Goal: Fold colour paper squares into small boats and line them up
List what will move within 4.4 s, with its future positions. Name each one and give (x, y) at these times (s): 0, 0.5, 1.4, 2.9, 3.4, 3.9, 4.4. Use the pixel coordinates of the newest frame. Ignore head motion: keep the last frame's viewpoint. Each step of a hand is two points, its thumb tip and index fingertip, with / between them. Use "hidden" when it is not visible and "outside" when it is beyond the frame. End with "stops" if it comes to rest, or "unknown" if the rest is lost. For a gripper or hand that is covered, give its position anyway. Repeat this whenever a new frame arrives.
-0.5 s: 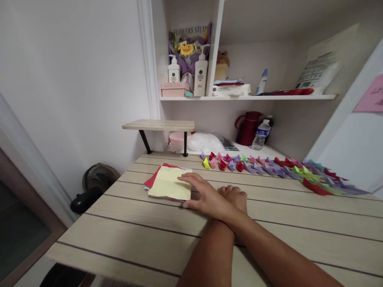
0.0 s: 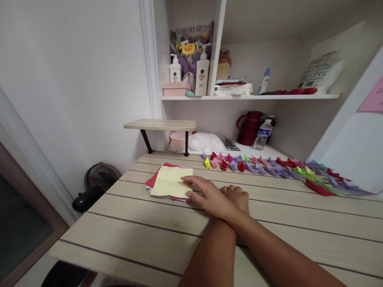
pale yellow paper square: (172, 182) (174, 181) (176, 178) (218, 166) (336, 235) (366, 285) outside
right hand: (189, 193)/(182, 180) (197, 195)/(195, 182) (192, 187)/(190, 191) (241, 153)/(238, 157) outside/(362, 262) outside outside

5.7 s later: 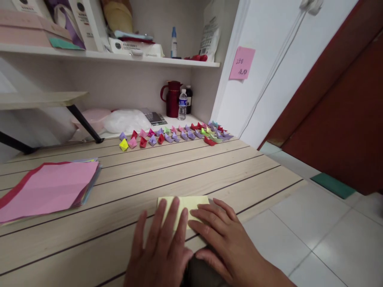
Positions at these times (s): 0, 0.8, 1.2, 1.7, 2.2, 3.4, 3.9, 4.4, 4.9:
pale yellow paper square: (184, 213) (175, 230) (173, 230) (172, 229) (171, 229) (171, 242) (195, 248) (183, 234) (179, 234)
left hand: (189, 244)/(185, 213) (189, 274)/(179, 241) (185, 271)/(179, 241) (185, 268)/(181, 238) (178, 264)/(184, 235) (169, 273)/(185, 254) unknown
right hand: (199, 255)/(190, 228) (197, 229)/(195, 225) (188, 220)/(195, 217) (185, 219)/(193, 215) (190, 204)/(192, 193) (205, 240)/(191, 232) (188, 220)/(198, 213) (154, 233)/(161, 221) (192, 276)/(166, 220)

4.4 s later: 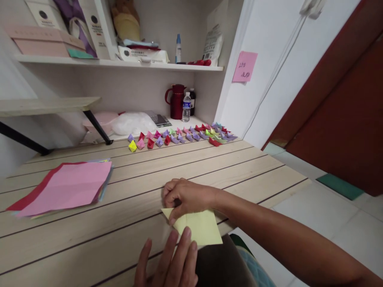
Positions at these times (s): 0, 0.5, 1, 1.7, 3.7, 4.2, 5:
pale yellow paper square: (195, 227) (192, 227) (192, 228) (185, 225) (186, 220) (185, 229) (162, 163)
left hand: (183, 257)/(195, 244) (185, 257)/(189, 235) (199, 264)/(190, 239) (183, 254)/(185, 237) unknown
right hand: (167, 226)/(173, 215) (206, 262)/(180, 213) (213, 244)/(199, 229) (196, 216)/(203, 213) (206, 263)/(194, 232) (220, 239)/(205, 227) (176, 142)/(168, 154)

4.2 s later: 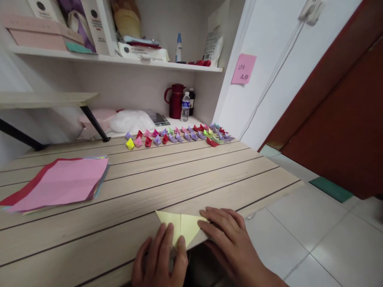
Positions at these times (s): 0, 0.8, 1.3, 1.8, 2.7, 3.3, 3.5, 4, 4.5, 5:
pale yellow paper square: (181, 226) (159, 161) (167, 167) (168, 169) (164, 167) (165, 166) (166, 166) (172, 167) (176, 171) (185, 203)
left hand: (174, 249)/(184, 240) (153, 167)/(152, 165) (162, 166)/(161, 170) (162, 165)/(162, 169) (163, 163)/(166, 159) (162, 162)/(166, 158) (161, 162)/(166, 160) (164, 165)/(166, 164) (168, 165)/(165, 174) (151, 190)/(144, 178)
right hand: (214, 237)/(200, 225) (174, 140)/(166, 153) (169, 161)/(169, 166) (162, 165)/(163, 171) (174, 168)/(164, 146) (172, 166)/(164, 143) (170, 177)/(165, 142) (168, 168)/(165, 147) (166, 167)/(170, 163) (179, 198)/(179, 192)

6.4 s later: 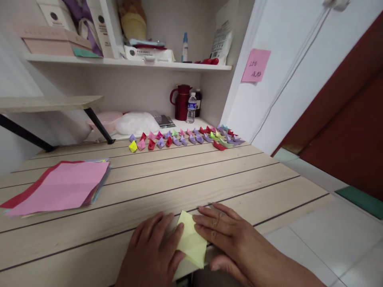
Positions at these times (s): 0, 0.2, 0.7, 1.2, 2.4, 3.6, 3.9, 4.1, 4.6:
pale yellow paper square: (190, 239) (190, 238) (193, 250) (188, 251) (191, 253) (193, 247) stops
left hand: (181, 249)/(182, 228) (188, 248)/(184, 220) (183, 280)/(198, 242) outside/(172, 255) (176, 256)/(181, 243) (195, 280)/(191, 242) (189, 275)/(191, 240) outside/(189, 243) outside/(196, 255)
right hand: (209, 275)/(188, 233) outside/(191, 228) outside/(195, 235) (213, 268)/(194, 244) (202, 246)/(200, 244) (207, 227)/(191, 207) outside/(193, 244) (208, 286)/(192, 233) (204, 256)/(194, 237)

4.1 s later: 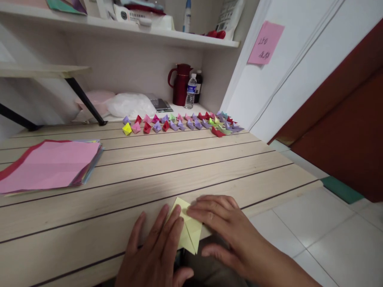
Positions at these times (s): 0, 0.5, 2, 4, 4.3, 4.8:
pale yellow paper square: (187, 226) (186, 225) (182, 224) (182, 226) (179, 223) (179, 236)
left hand: (183, 259)/(184, 221) (178, 260)/(190, 231) (175, 236)/(185, 223) (166, 249)/(179, 235) (168, 252)/(179, 233) unknown
right hand: (201, 258)/(187, 212) (198, 233)/(189, 215) (189, 206)/(178, 194) (170, 221)/(166, 220) (167, 217)/(149, 200) (194, 249)/(178, 227)

